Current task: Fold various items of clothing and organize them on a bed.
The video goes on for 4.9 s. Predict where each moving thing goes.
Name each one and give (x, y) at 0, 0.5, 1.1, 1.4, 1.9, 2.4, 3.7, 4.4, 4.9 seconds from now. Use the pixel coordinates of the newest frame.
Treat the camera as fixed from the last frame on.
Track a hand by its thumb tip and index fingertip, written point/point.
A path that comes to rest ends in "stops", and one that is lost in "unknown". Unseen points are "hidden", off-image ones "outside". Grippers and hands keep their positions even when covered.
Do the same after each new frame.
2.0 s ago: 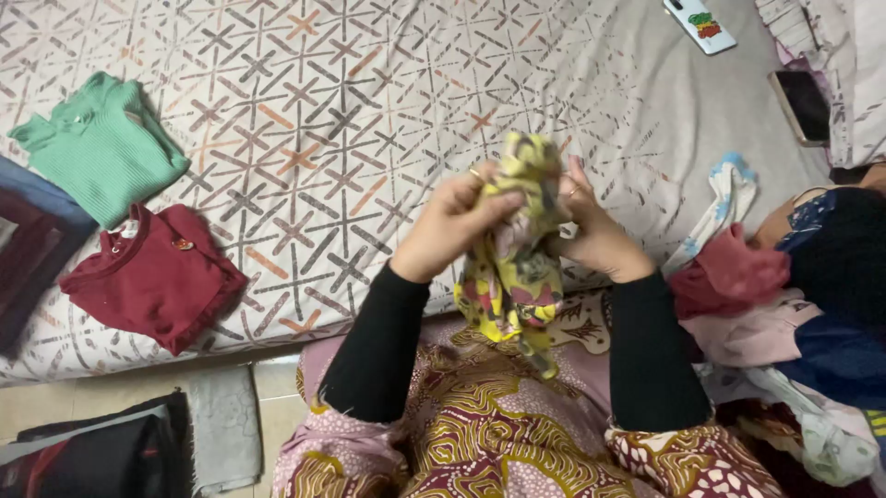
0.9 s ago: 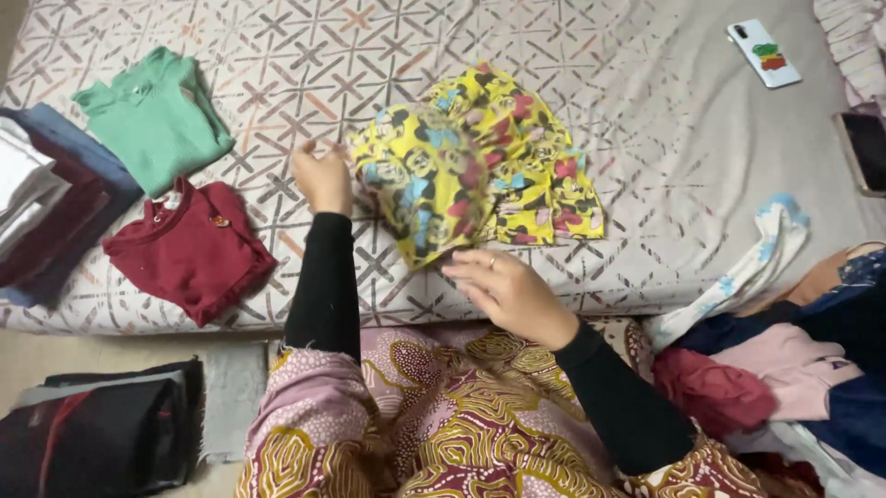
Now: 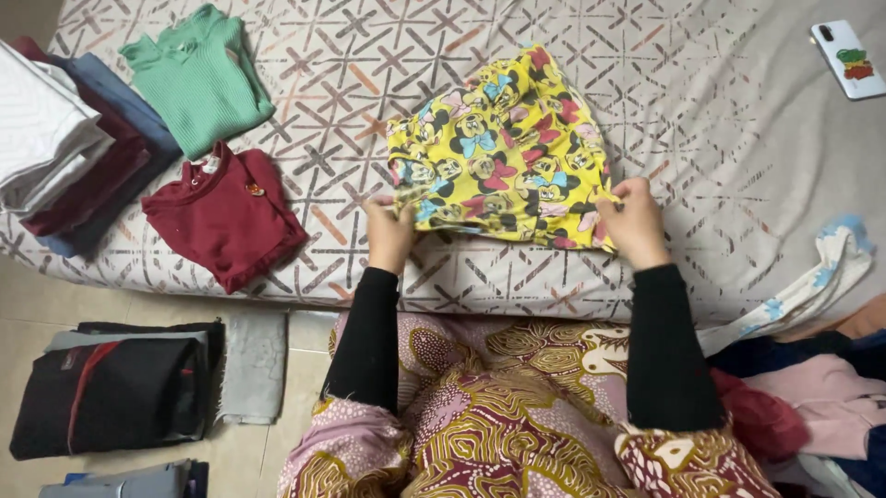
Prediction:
yellow Minnie Mouse dress: (498, 158) (494, 225) (496, 229) (503, 179) (519, 127) (517, 189) (503, 221) (521, 238) (529, 234)
left hand: (408, 206)/(391, 205) (488, 224)/(475, 185) (396, 179)/(378, 196) (366, 105)/(370, 119) (397, 175)/(391, 189) (393, 223)/(389, 245) (413, 201)/(412, 184) (428, 193)/(428, 182) (472, 206)/(428, 179)
right hand: (597, 202)/(616, 196) (503, 204)/(507, 175) (564, 192)/(565, 199) (615, 107)/(606, 107) (622, 180)/(621, 194) (623, 237)/(628, 250) (580, 152)/(575, 136) (617, 230)/(611, 208) (608, 218)/(651, 197)

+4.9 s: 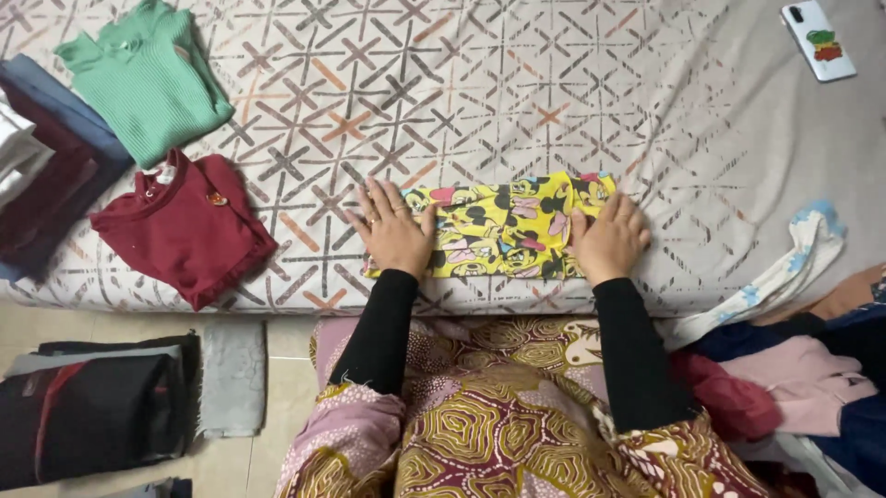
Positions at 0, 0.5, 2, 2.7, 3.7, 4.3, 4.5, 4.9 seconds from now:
yellow Minnie Mouse dress: (496, 230) (466, 220) (163, 256) (165, 221) hidden (188, 236) stops
white baby pants with blue cuffs: (775, 279) (775, 279) (775, 279) (775, 279) (750, 272) (626, 247) (588, 206) (578, 199)
left hand: (434, 204)/(388, 178) (408, 186)/(437, 178) (166, 248)/(194, 222) (176, 232)/(108, 246) (650, 323)/(667, 293) (449, 226)/(446, 227) (415, 188)/(411, 188) (523, 231)/(512, 203)
right hand: (573, 208)/(615, 184) (478, 190)/(482, 172) (240, 250)/(234, 183) (262, 238)/(239, 220) (683, 291)/(693, 289) (760, 179)/(750, 175) (626, 151)/(640, 128) (593, 222)/(606, 208)

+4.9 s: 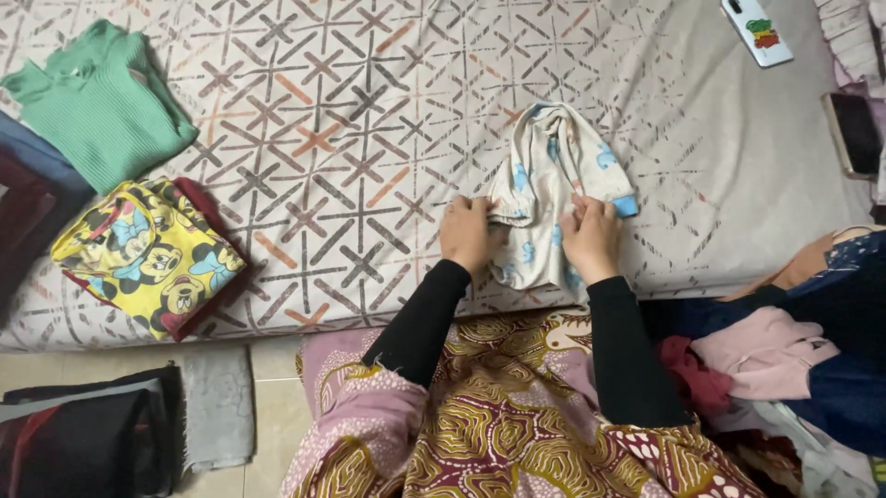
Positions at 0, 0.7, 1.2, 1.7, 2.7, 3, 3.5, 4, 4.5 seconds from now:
white baby pants with blue cuffs: (551, 194) (494, 229) (478, 222) (432, 204) (445, 200) (445, 226) (444, 226) (449, 226) (462, 171)
left hand: (501, 230)/(487, 204) (419, 240)/(407, 202) (368, 189)/(360, 164) (310, 209)/(278, 212) (299, 224)/(294, 205) (314, 242)/(308, 231) (432, 265)/(427, 238) (344, 208)/(314, 185) (321, 151)/(318, 148)
right hand: (569, 215)/(580, 201) (509, 199)/(523, 193) (525, 209)/(531, 188) (525, 167)/(536, 148) (578, 195)/(590, 184) (570, 204)/(580, 198) (500, 247)/(503, 246) (544, 215)/(559, 184) (587, 180)/(596, 165)

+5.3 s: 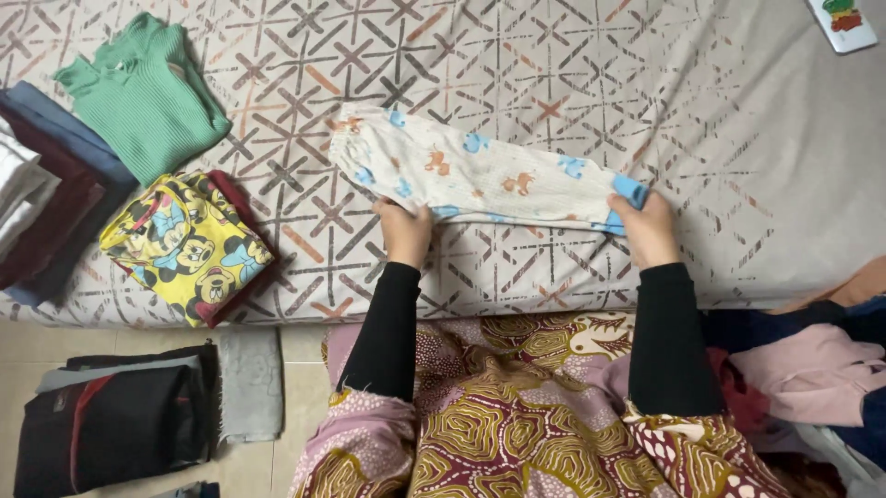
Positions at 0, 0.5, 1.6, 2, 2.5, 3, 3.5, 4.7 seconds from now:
white baby pants with blue cuffs: (485, 176) (450, 194) (500, 193) (491, 201) (284, 283) (172, 291) (159, 267) hidden
pink cap with ties: (811, 373) (811, 373) (811, 373) (811, 373) hidden hidden hidden (847, 360)
left hand: (427, 205)/(389, 201) (387, 191)/(319, 197) (518, 251)/(517, 207) (471, 236)/(448, 212) (280, 300)/(290, 273) (257, 310)/(283, 285) (212, 331)/(225, 311) (681, 333)/(706, 309)
right hand: (612, 199)/(619, 195) (518, 178)/(532, 174) (530, 195)/(539, 165) (507, 206)/(541, 188) (352, 269)/(346, 220) (258, 246)/(248, 238) (290, 253)/(228, 270) (742, 316)/(799, 314)

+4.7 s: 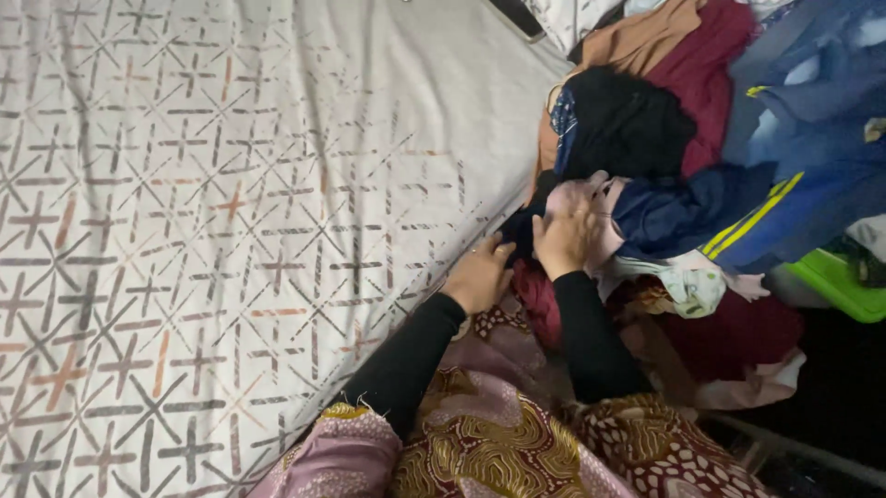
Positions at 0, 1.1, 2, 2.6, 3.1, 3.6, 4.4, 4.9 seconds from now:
pink cap with ties: (587, 216) (242, 398) (164, 427) (221, 396) (248, 395) (240, 393) (87, 389) outside
left hand: (505, 271)/(507, 239) (254, 362)/(267, 347) (52, 414)/(25, 413) (190, 363)/(180, 378) (218, 356)/(234, 345) (166, 377)/(196, 353) (124, 388)/(129, 354) (17, 414)/outside
right hand: (539, 218)/(566, 189) (257, 257)/(229, 262) (343, 365)/(347, 343) (235, 316)/(240, 325) (245, 306)/(254, 314) (224, 307)/(234, 308) (145, 344)/(139, 352) outside

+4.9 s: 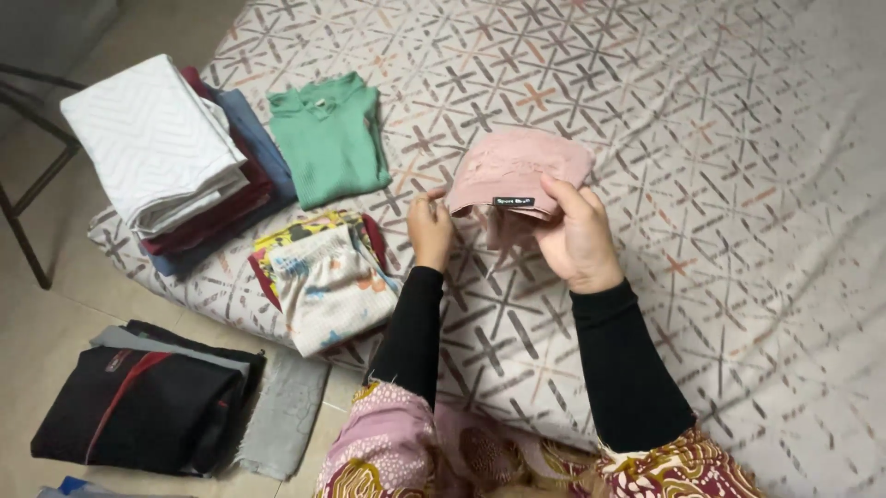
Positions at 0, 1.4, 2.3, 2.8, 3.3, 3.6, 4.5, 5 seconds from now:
pink cap with ties: (518, 174) (439, 96) stops
left hand: (437, 202)/(434, 191) (493, 270)/(471, 239) (588, 381)/(582, 309) (618, 398)/(597, 331) (575, 297)/(568, 290) (466, 261)/(472, 219) (610, 118)/(619, 84) (567, 49)/(572, 57)
right hand: (551, 178)/(532, 162) (540, 285)/(557, 258) (695, 417)/(743, 411) (756, 473)/(763, 468) (692, 382)/(697, 352) (756, 387)/(754, 349) outside outside

